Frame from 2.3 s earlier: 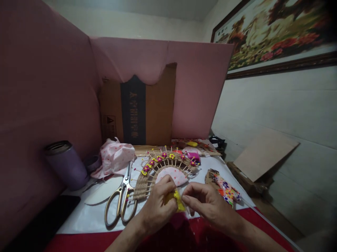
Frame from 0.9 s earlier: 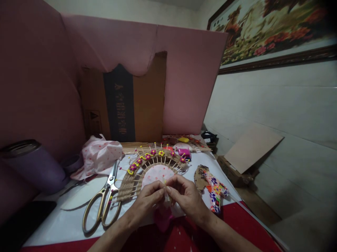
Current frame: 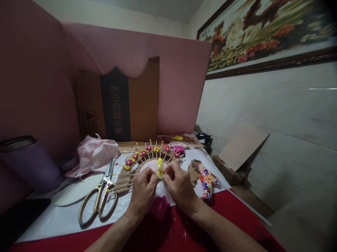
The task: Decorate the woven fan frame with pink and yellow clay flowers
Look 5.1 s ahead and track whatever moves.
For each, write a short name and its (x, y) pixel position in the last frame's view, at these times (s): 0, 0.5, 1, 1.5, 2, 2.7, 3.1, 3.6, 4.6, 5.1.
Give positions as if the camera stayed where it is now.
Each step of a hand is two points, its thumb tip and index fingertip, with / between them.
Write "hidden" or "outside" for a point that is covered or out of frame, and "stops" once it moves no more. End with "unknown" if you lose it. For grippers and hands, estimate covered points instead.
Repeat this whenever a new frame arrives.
bag of yellow clay: (160, 169) (155, 172) (155, 180) (154, 188) (152, 189) (151, 186) (152, 188) (152, 187) (152, 187) (152, 190)
left hand: (155, 175)/(155, 183) (161, 181)/(162, 189) (159, 174)/(158, 177) (161, 179)/(158, 183) (159, 178)/(158, 184) (157, 173)/(153, 183) (157, 176)/(154, 186) (158, 176)/(154, 186) (157, 174)/(154, 184) (160, 177)/(155, 187)
right hand: (168, 173)/(165, 175) (164, 175)/(157, 176) (163, 174)/(162, 183) (162, 177)/(163, 182) (162, 183)/(159, 179) (162, 177)/(162, 182) (160, 181)/(163, 186) (159, 181)/(163, 185) (162, 178)/(165, 182) (160, 184)/(164, 186)

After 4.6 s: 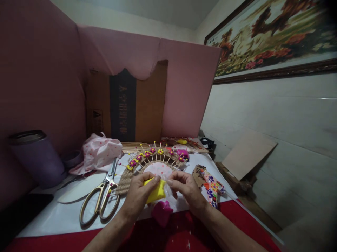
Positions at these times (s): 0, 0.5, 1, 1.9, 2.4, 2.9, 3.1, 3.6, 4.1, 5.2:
bag of yellow clay: (156, 190) (156, 193) (156, 193) (154, 189) (153, 188) (154, 189) (156, 188) (156, 188) (164, 191) (162, 195)
small yellow clay ball: hidden hidden hidden (171, 175) (173, 176) hidden hidden hidden hidden (178, 181)
left hand: (162, 177)/(158, 187) (164, 180)/(159, 190) (163, 178)/(157, 189) (158, 175)/(154, 186) (157, 174)/(153, 184) (159, 174)/(155, 185) (160, 175)/(157, 185) (159, 172)/(156, 183) (167, 180)/(164, 183) (166, 183)/(164, 185)
right hand: (166, 182)/(169, 186) (165, 188)/(168, 190) (165, 185)/(167, 188) (171, 175)/(168, 171) (173, 171)/(169, 175) (172, 175)/(169, 179) (171, 177)/(165, 181) (170, 183)/(165, 180) (173, 177)/(175, 183) (169, 183)/(170, 186)

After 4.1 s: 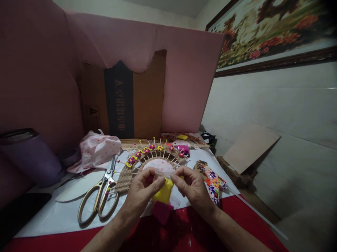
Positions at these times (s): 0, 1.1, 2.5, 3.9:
left hand: (166, 178)/(164, 181) (166, 181)/(164, 183) (160, 175)/(159, 181) (105, 139)/(110, 144)
right hand: (173, 175)/(175, 181) (168, 181)/(170, 184) (171, 177)/(174, 181) (136, 168)/(139, 172)

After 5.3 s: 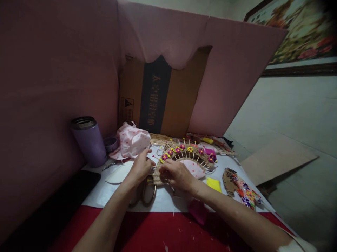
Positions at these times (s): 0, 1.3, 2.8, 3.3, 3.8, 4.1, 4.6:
left hand: (150, 161)/(153, 151) (150, 162)/(155, 154) (150, 161)/(155, 153) (150, 151)/(148, 146) (149, 158)/(151, 156) (151, 162)/(151, 157) (152, 162)/(153, 158)

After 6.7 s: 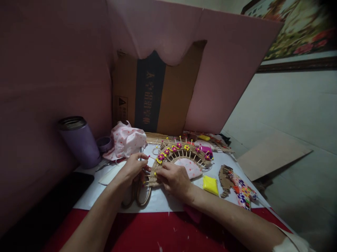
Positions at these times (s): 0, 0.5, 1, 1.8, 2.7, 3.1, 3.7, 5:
lump of pink clay: hidden hidden hidden (162, 161) (161, 161) (161, 162) (148, 150) (160, 159)
left hand: (148, 162)/(149, 158) (149, 162)/(149, 157) (142, 151)/(141, 156) (165, 163)/(164, 163) (164, 161)/(160, 162) (163, 161)/(159, 163) (149, 146)/(151, 146) (163, 160)/(163, 162)
right hand: (159, 176)/(158, 176) (159, 180)/(157, 178) (163, 176)/(159, 173) (165, 166)/(163, 165) (163, 164)/(162, 164) (165, 163)/(163, 166) (168, 153)/(168, 153) (165, 160)/(161, 156)

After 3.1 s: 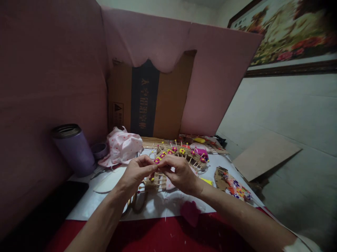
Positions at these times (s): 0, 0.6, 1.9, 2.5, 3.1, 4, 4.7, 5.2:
lump of pink clay: (157, 167) (144, 155) (156, 164) (158, 163) (154, 162) (155, 164) (147, 177) (147, 177)
left hand: (159, 166)/(155, 168) (144, 151)/(146, 152) (159, 164)/(158, 166) (159, 166)/(155, 165) (155, 157)/(157, 165) (156, 158)/(155, 168) (158, 162)/(153, 171) (160, 161)/(155, 171)
right hand: (161, 168)/(158, 171) (163, 157)/(163, 158) (160, 165)/(157, 161) (163, 162)/(160, 163) (165, 163)/(159, 163) (162, 165)/(157, 165) (160, 169)/(157, 165) (161, 168)/(158, 166)

